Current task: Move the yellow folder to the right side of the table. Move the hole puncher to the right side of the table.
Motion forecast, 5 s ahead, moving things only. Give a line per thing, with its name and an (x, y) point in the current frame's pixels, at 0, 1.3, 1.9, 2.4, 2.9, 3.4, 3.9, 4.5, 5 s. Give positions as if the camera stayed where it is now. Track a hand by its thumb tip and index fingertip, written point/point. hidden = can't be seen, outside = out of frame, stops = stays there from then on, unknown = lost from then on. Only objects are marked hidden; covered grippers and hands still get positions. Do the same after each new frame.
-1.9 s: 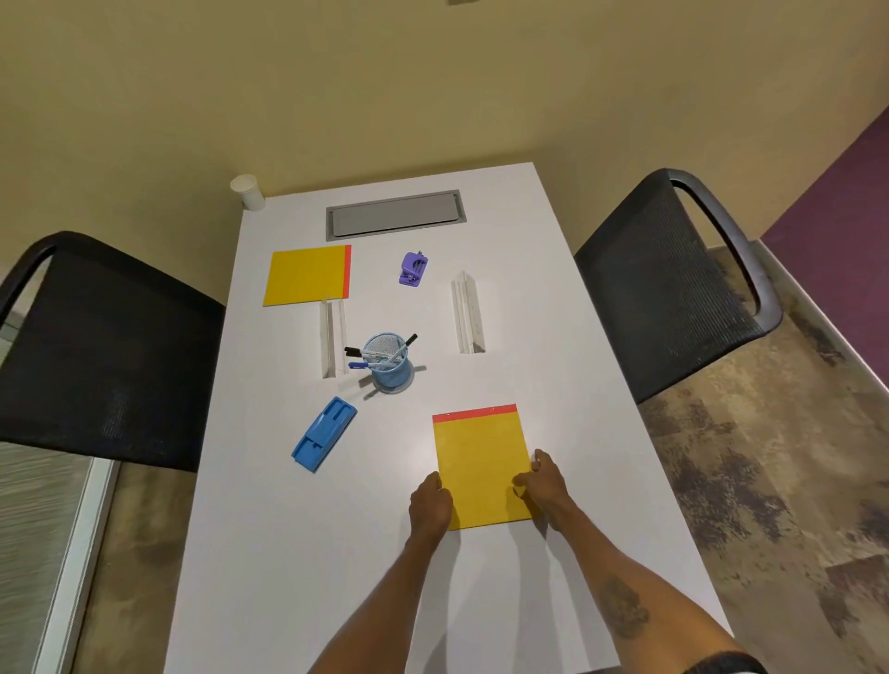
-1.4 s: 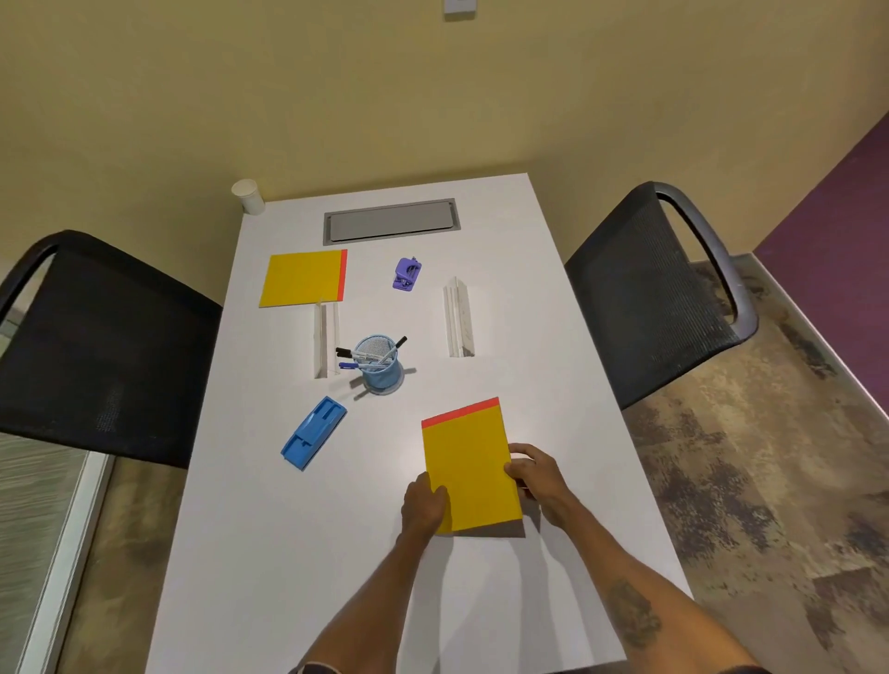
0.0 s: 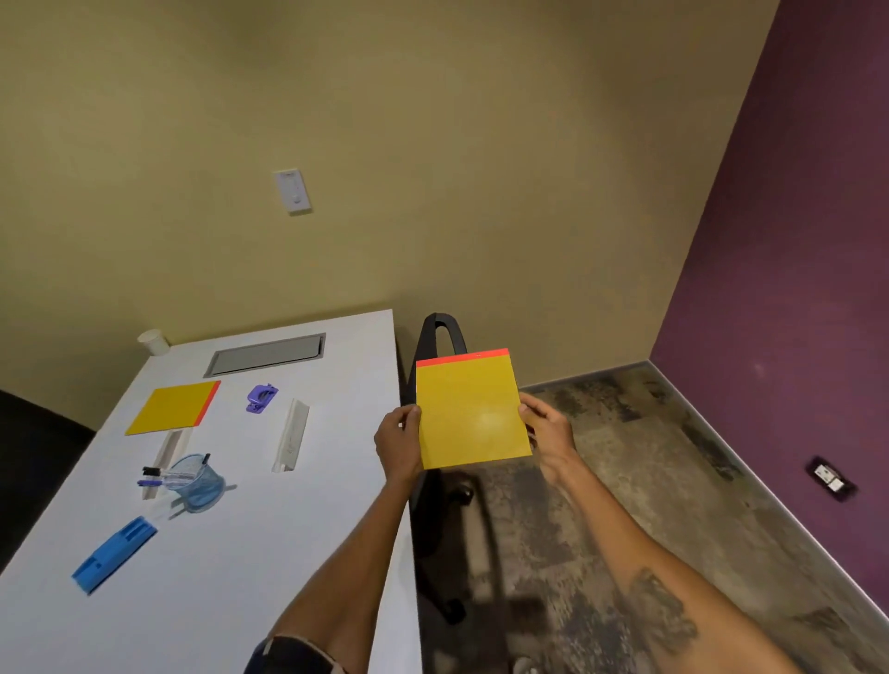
yellow folder with red strip: (471, 409) (451, 269) (372, 280) (337, 299) (330, 307) (323, 315) (322, 330) stops
left hand: (414, 409)/(418, 409) (433, 270)/(431, 272) (362, 284)/(358, 286) (333, 301)/(327, 304) (330, 308)/(324, 310) (324, 318)/(324, 310) (317, 323)/(321, 324) (312, 326)/(313, 327) (276, 358)/(274, 363)
right hand: (522, 412)/(515, 398) (477, 255)/(469, 255) (391, 259)/(382, 262) (351, 273)/(344, 282) (339, 286)/(338, 284) (329, 296)/(327, 294) (326, 307)/(322, 311) (320, 310)/(316, 311) (271, 343)/(269, 351)

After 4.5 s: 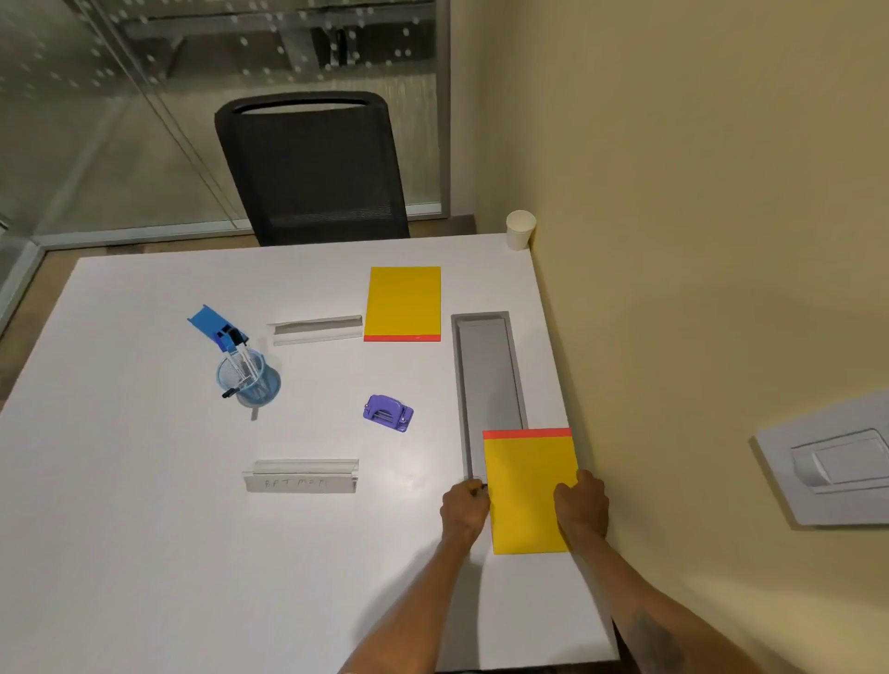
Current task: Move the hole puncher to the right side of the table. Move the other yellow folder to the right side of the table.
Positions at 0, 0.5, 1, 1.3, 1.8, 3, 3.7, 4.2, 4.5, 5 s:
purple hole puncher: (388, 413) (388, 413) (384, 412) (385, 414) (424, 397) (542, 395) stops
left hand: (481, 493)/(492, 490) (397, 440)/(401, 435) (378, 435)/(367, 422) (382, 439)/(376, 426) (423, 422)/(424, 414) (541, 419)/(543, 396) (541, 417)/(541, 402) (439, 374)/(432, 360) (392, 356)/(382, 348) (380, 351)/(378, 339)
right hand: (566, 490)/(580, 473) (447, 418)/(446, 413) (397, 400)/(394, 404) (393, 401)/(391, 405) (436, 390)/(436, 392) (557, 394)/(555, 397) (562, 390)/(565, 387) (486, 357)/(488, 346) (439, 353)/(449, 339) (427, 342)/(443, 326)

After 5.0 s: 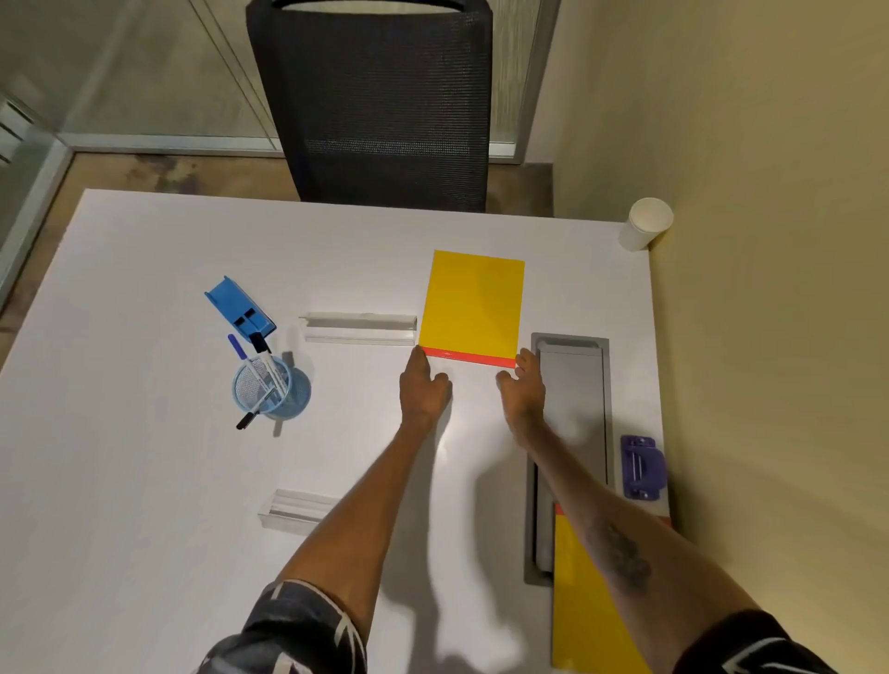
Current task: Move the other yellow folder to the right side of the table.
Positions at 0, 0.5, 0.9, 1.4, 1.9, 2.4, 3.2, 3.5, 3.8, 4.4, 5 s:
yellow folder with red strip: (472, 307) (493, 327) (514, 343) (546, 408) (557, 470) (563, 498) (589, 577) (602, 585) (607, 582) (600, 575) (596, 564)
left hand: (439, 383)/(437, 364) (449, 391)/(455, 395) (480, 415)/(455, 400) (515, 481)/(497, 448) (514, 524)/(513, 482) (520, 580)/(528, 560) (541, 657)/(547, 627) (558, 660)/(565, 628) (571, 651)/(589, 640) (577, 644)/(587, 633) (577, 633)/(581, 648)
right hand: (500, 375)/(522, 353) (535, 373)/(549, 359) (563, 383)/(573, 372) (608, 422)/(621, 391) (637, 490)/(634, 449) (700, 565)/(722, 523) outside outside outside (688, 648)/(684, 630) (678, 627)/(692, 598)

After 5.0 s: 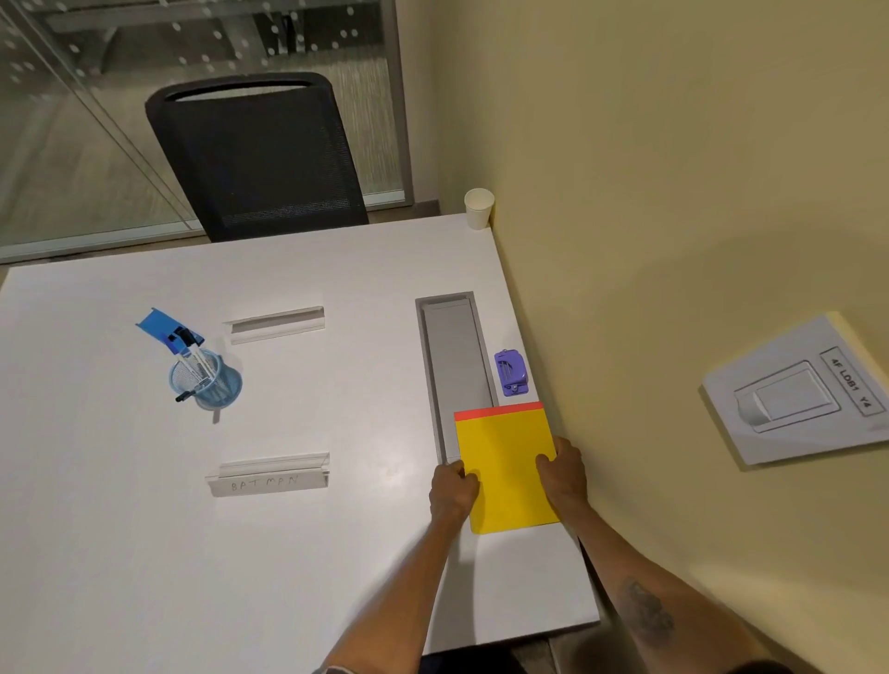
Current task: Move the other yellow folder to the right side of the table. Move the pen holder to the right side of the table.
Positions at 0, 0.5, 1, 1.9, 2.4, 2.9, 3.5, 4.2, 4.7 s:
light blue pen holder with markers: (206, 379) (206, 379) (206, 379) (206, 379) (212, 377) (264, 351) (387, 317) (503, 316) (510, 321)
left hand: (470, 479)/(473, 486) (434, 420)/(428, 414) (307, 402)/(298, 395) (139, 405)/(143, 399) (142, 373)/(184, 372) (193, 344)/(234, 344) (338, 298)/(373, 307) (467, 288)/(496, 299) (477, 297)/(503, 309)
right hand: (542, 456)/(553, 441) (483, 400)/(490, 383) (359, 374)/(361, 356) (222, 374)/(220, 376) (213, 339)/(212, 359) (268, 317)/(250, 332) (402, 288)/(385, 297) (541, 298)/(512, 297) (540, 301)/(509, 299)

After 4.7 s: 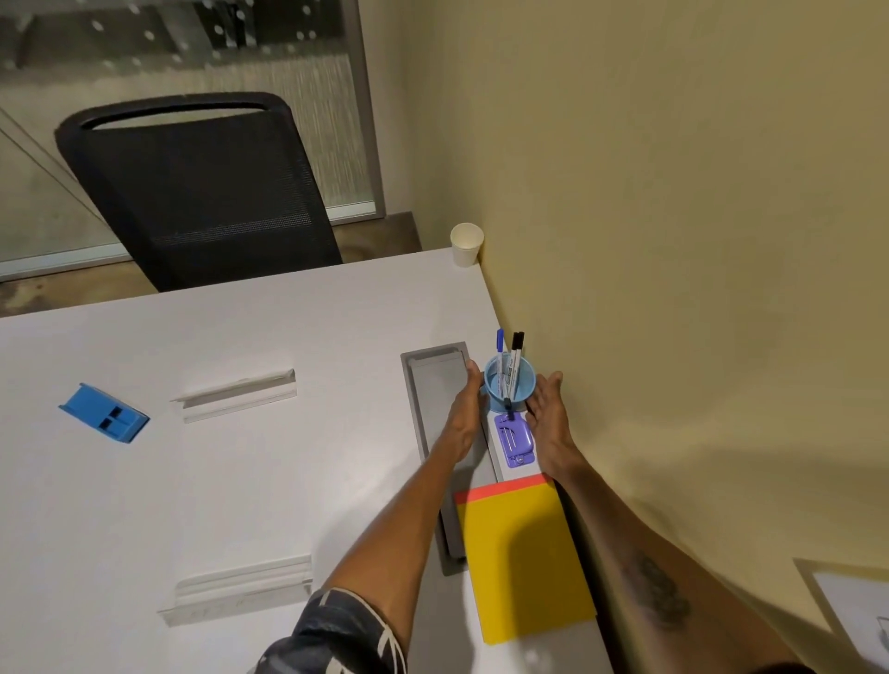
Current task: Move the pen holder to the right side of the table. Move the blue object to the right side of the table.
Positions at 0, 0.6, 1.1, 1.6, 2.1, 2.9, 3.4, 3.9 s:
left hand: (478, 370)/(506, 378) (481, 372)/(506, 376) (466, 408)/(469, 415) (367, 452)/(364, 442) (224, 477)/(202, 465) (234, 478)/(160, 463) (214, 487)/(161, 468) (208, 491)/(164, 461)
right hand: (552, 375)/(516, 372) (557, 377)/(536, 377) (533, 423)/(515, 422) (405, 433)/(395, 440) (264, 444)/(259, 444) (156, 455)/(151, 445) (105, 445)/(109, 415) (100, 441)/(111, 399)

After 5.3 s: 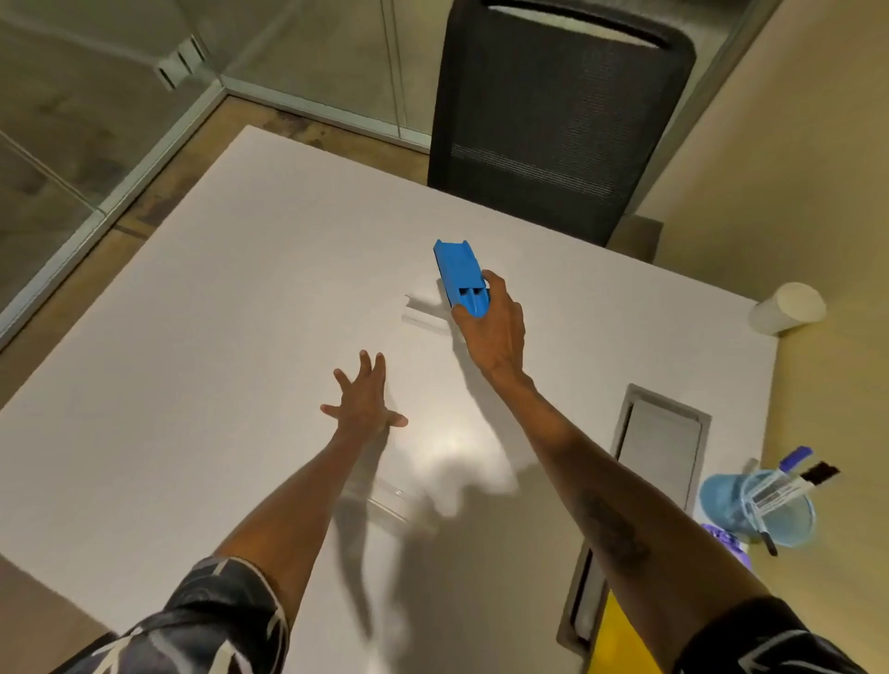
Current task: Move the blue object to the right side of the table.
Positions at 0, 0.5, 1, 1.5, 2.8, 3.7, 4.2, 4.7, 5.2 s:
blue rectangular plastic object: (463, 278) (553, 315) (680, 350) (766, 392) (749, 423) (748, 430) stops
left hand: (412, 426)/(382, 358) (418, 405)/(421, 399) (536, 495)/(527, 413) (535, 500)/(533, 415) stops
right hand: (454, 302)/(482, 275) (545, 338)/(575, 315) (676, 363)/(703, 348) (770, 400)/(794, 394) (730, 444)/(783, 380) (727, 431)/(773, 398) (729, 436)/(776, 405) stops

